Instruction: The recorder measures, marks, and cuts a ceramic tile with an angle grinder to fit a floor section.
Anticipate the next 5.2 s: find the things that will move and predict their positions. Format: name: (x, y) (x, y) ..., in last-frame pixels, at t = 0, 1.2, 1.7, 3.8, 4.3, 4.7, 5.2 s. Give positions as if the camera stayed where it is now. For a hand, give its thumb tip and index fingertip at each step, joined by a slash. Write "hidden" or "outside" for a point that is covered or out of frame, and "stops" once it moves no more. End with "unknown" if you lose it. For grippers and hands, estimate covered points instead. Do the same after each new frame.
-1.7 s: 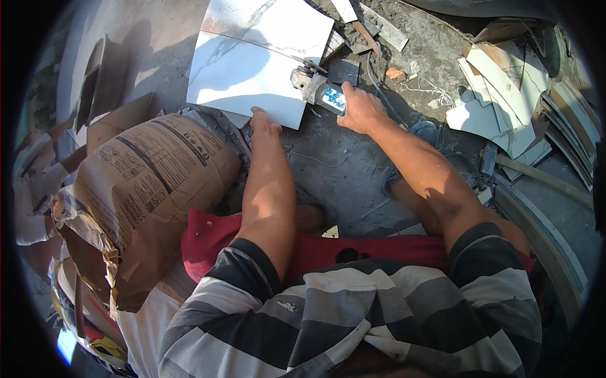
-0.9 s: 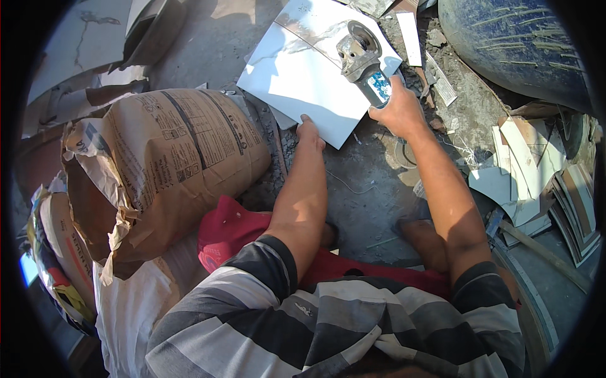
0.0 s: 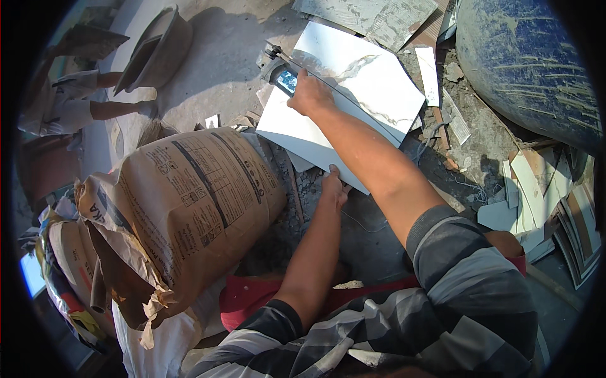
angle grinder: (282, 74) (282, 74) (282, 73) (295, 82) (297, 83) (300, 84) (302, 87)
right hand: (297, 101)/(306, 78) (295, 100)/(306, 78) (294, 100)/(305, 77) (308, 107)/(318, 78) (310, 109)/(320, 84) (313, 111)/(324, 85) (318, 114)/(328, 88)

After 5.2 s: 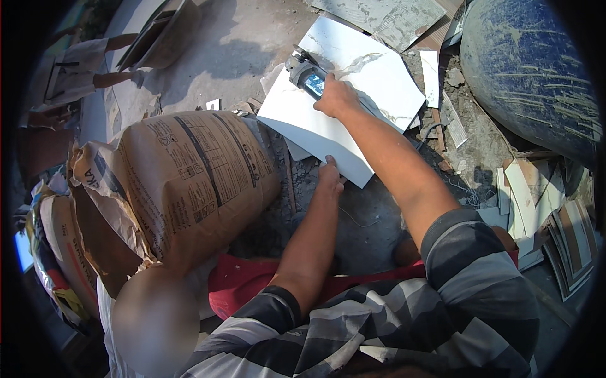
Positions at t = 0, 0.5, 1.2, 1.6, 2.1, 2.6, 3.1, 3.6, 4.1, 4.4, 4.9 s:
angle grinder: (308, 77) (314, 81) (319, 84) (321, 87) (325, 90) (326, 93) (332, 96) (336, 99) (340, 102) (341, 105) (347, 109)
right hand: (321, 105)/(333, 81) (327, 111)/(339, 87) (332, 115)/(344, 90) (335, 116)/(346, 93) (338, 120)/(350, 96) (341, 123)/(354, 97) (345, 127)/(358, 98) (346, 130)/(360, 102) (351, 133)/(364, 110) (354, 136)/(365, 114) (358, 141)/(371, 117)

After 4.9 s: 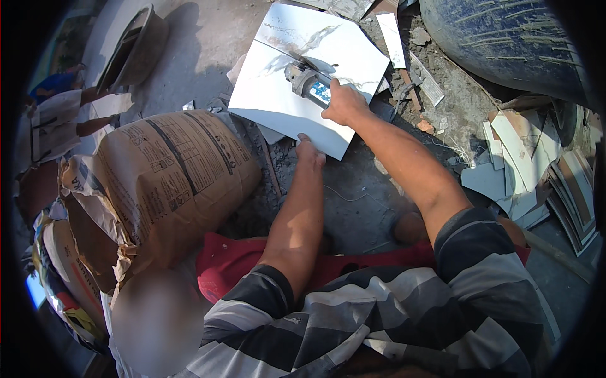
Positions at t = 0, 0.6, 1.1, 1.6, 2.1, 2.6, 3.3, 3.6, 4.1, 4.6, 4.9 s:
angle grinder: (311, 85) (317, 88) (328, 94) (336, 101) (344, 106) (353, 113) (365, 121) (371, 125) (380, 130) (388, 137) (396, 142)
right hand: (328, 114)/(337, 89) (333, 118)/(342, 93) (340, 122)/(349, 98) (347, 126)/(355, 102) (353, 131)/(362, 106) (358, 135)/(366, 112) (367, 141)/(375, 119) (369, 145)/(378, 124) (375, 149)/(384, 126) (378, 154)/(388, 130) (384, 158)/(393, 133)

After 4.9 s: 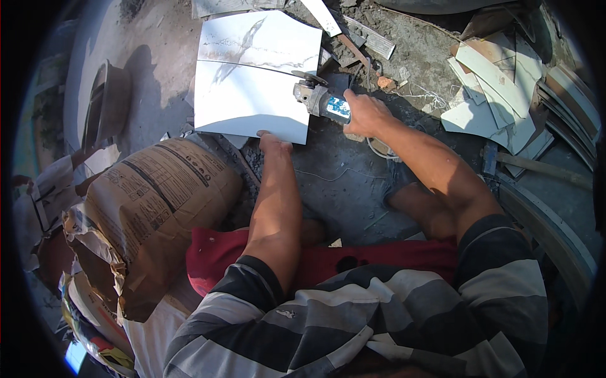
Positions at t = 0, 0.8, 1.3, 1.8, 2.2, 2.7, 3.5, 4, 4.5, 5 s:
angle grinder: (323, 102) (326, 24) (283, 38) (296, 19) (375, 27) (411, 61) stops
white marble-pattern ceramic tile: (254, 99) (252, 100) (202, 116) (202, 116) (202, 116) (229, 88) (171, 120) hidden hidden hidden
left hand: (255, 130)/(267, 123) (261, 129)/(267, 133) (272, 51)/(283, 46) (301, 66)/(317, 47) (381, 106)/(382, 101) (284, 138)/(289, 142) (258, 141)/(267, 136) (178, 212)/(210, 206) unknown
right hand: (348, 127)/(351, 100) (330, 57)/(339, 32) (290, 74)/(306, 49) (296, 58)/(315, 31) (381, 62)/(386, 32) (408, 82)/(426, 65) (409, 105)/(425, 91) (495, 107)/(469, 112) unknown

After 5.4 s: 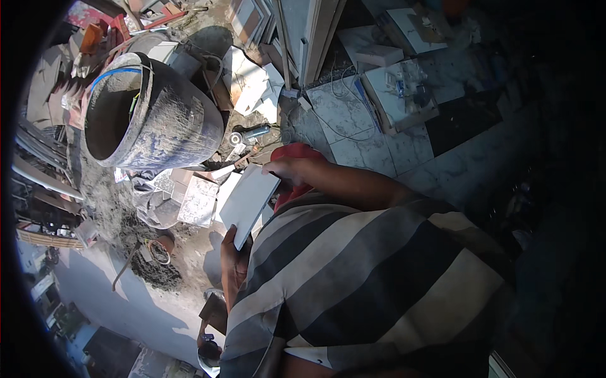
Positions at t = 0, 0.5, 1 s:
white marble-pattern ceramic tile: (249, 201) (304, 166) (392, 113)
left hand: (232, 228)/(241, 227) (267, 176)/(275, 179) (382, 113)/(378, 115)
right hand: (261, 175)/(261, 184) (325, 151)/(320, 160) (457, 195)/(450, 194)

